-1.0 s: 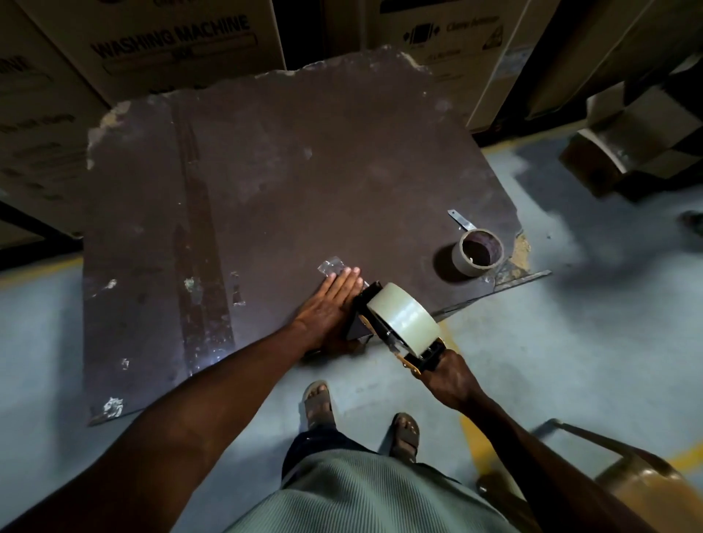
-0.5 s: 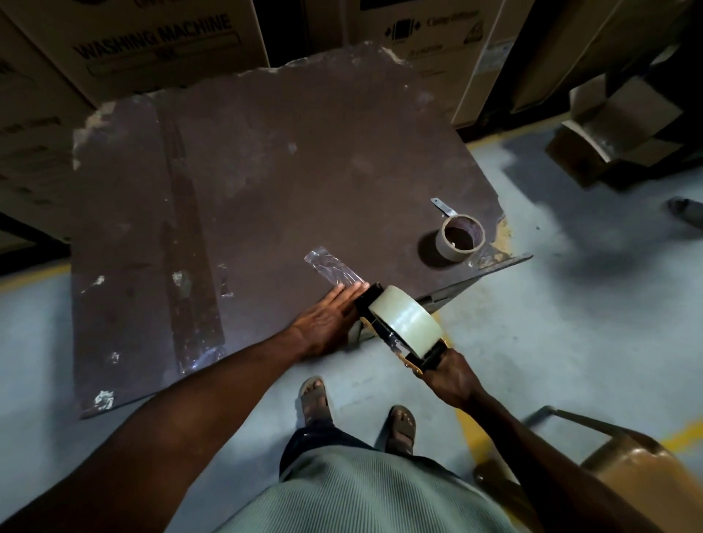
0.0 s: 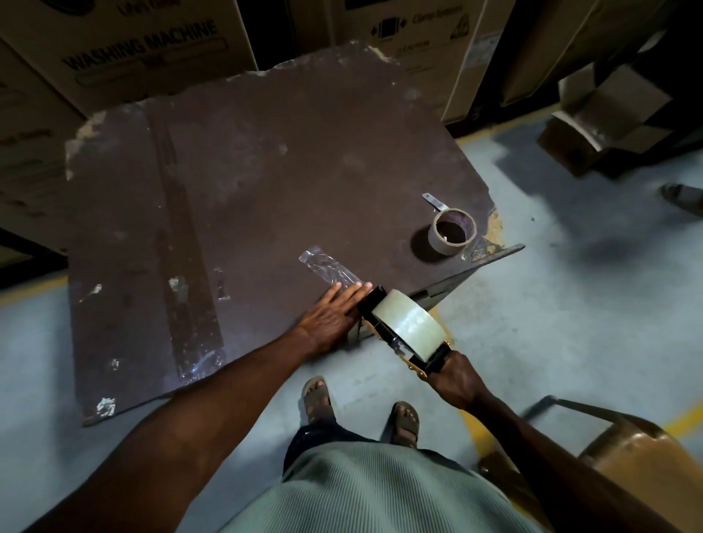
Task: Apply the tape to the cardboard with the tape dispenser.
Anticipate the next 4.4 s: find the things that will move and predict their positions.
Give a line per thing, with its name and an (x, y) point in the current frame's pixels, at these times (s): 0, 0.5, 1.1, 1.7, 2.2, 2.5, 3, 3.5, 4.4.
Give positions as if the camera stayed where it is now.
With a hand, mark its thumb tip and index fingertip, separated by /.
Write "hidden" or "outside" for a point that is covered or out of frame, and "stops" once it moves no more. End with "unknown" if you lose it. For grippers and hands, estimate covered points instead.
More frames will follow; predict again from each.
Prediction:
orange tape dispenser with clear tape roll: (409, 331) (417, 339) (433, 370) (435, 364) (450, 310) (413, 252) (336, 196) (327, 178) (328, 184)
left hand: (338, 320)/(369, 294) (352, 318)/(377, 293) (342, 331)/(378, 293) (345, 333)/(378, 293) (350, 335)/(378, 290) (355, 337)/(377, 291) (347, 333)/(362, 290) (358, 311)/(364, 291) (299, 203)/(279, 184)
right hand: (419, 372)/(420, 362) (426, 381)/(427, 369) (449, 407)/(451, 406) (451, 416)/(443, 410) (441, 365)/(456, 366) (398, 306)/(405, 305) (327, 233)/(338, 235) (321, 208)/(330, 211) (326, 213)/(330, 218)

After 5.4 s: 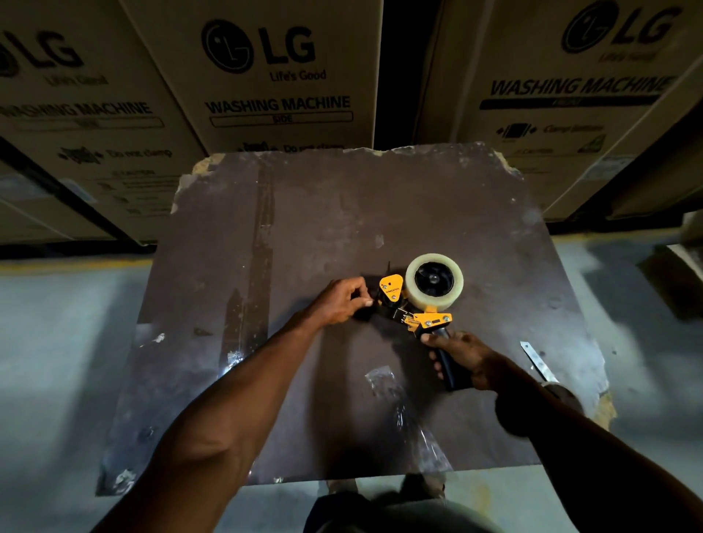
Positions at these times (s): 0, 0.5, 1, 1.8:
left hand: (369, 303)/(366, 302) (374, 293)/(368, 287) (375, 296)/(376, 292) (378, 290)/(376, 289)

